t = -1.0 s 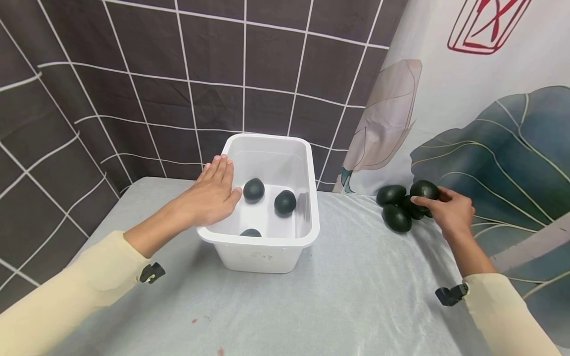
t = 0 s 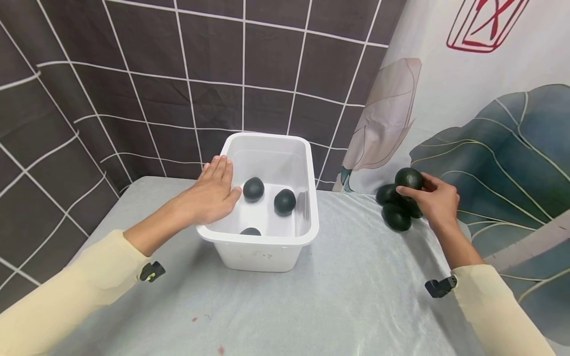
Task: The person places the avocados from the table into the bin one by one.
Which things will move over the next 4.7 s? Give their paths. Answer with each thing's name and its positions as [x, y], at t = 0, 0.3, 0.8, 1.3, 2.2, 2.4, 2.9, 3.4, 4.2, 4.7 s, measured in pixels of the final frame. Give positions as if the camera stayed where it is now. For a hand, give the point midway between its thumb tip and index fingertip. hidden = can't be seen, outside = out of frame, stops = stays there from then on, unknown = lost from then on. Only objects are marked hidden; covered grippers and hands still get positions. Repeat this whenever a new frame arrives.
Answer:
dark green avocado: [409, 182] [405, 176] [396, 170] [383, 166] [366, 160] [363, 159] [356, 156] [349, 152] [339, 142] [326, 140]
right hand: [420, 178] [415, 172] [405, 166] [390, 164] [372, 158] [368, 157] [361, 155] [354, 151] [343, 141] [330, 140]

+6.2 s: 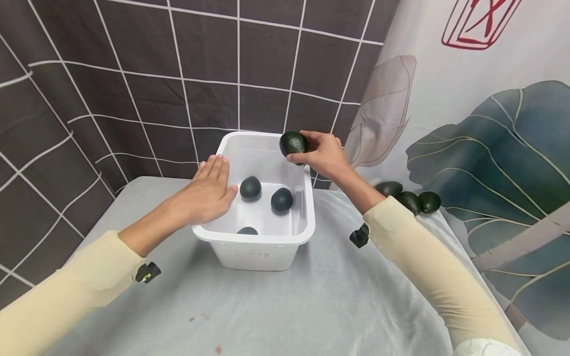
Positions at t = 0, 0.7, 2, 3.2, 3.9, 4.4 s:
dark green avocado: [294, 145] [269, 192] stops
right hand: [298, 144] [297, 145] [310, 146] [319, 154] [329, 160] [335, 163]

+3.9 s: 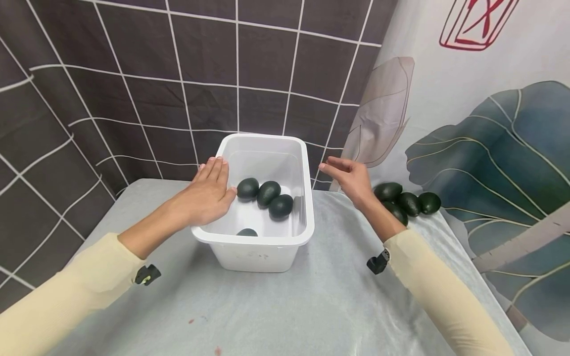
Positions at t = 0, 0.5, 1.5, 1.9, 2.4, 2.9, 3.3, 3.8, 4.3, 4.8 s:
right hand: [328, 161] [334, 164] [344, 168] [351, 172] [358, 174] [365, 176] [374, 179] [385, 182] [393, 186] [397, 193]

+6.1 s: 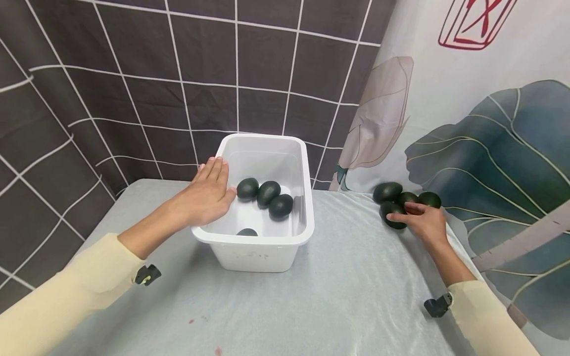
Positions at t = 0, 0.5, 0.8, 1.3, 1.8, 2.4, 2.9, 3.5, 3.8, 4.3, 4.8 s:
dark green avocado: [394, 215] [395, 214] [394, 215] [395, 206] [394, 202] [388, 192] [382, 186] [378, 182] [378, 180] [374, 178] [366, 171]
right hand: [404, 210] [404, 215] [404, 214] [405, 206] [403, 200] [397, 192] [390, 186] [386, 182] [385, 180] [382, 177] [371, 171]

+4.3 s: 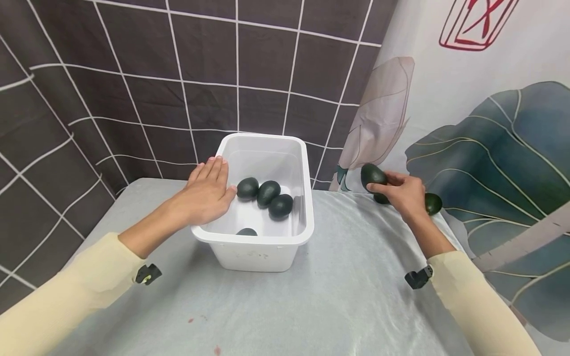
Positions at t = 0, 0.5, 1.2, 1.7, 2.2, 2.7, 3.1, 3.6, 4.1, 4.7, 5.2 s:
dark green avocado: [374, 178] [366, 171] [345, 165] [338, 161] [337, 154] [331, 149] [325, 144] [318, 138] [307, 136] [291, 142] [288, 143]
right hand: [382, 178] [371, 172] [351, 166] [344, 162] [342, 157] [337, 150] [330, 145] [324, 141] [313, 138] [297, 143] [293, 143]

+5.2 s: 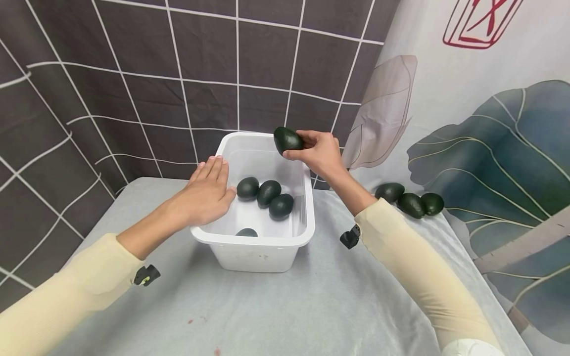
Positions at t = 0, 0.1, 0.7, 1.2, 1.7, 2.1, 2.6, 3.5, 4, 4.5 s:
dark green avocado: [289, 142] [288, 149] [285, 179] stops
right hand: [294, 143] [295, 142] [303, 142] [311, 145] [317, 150] [322, 153] [329, 156] [345, 165] [354, 172] [363, 175]

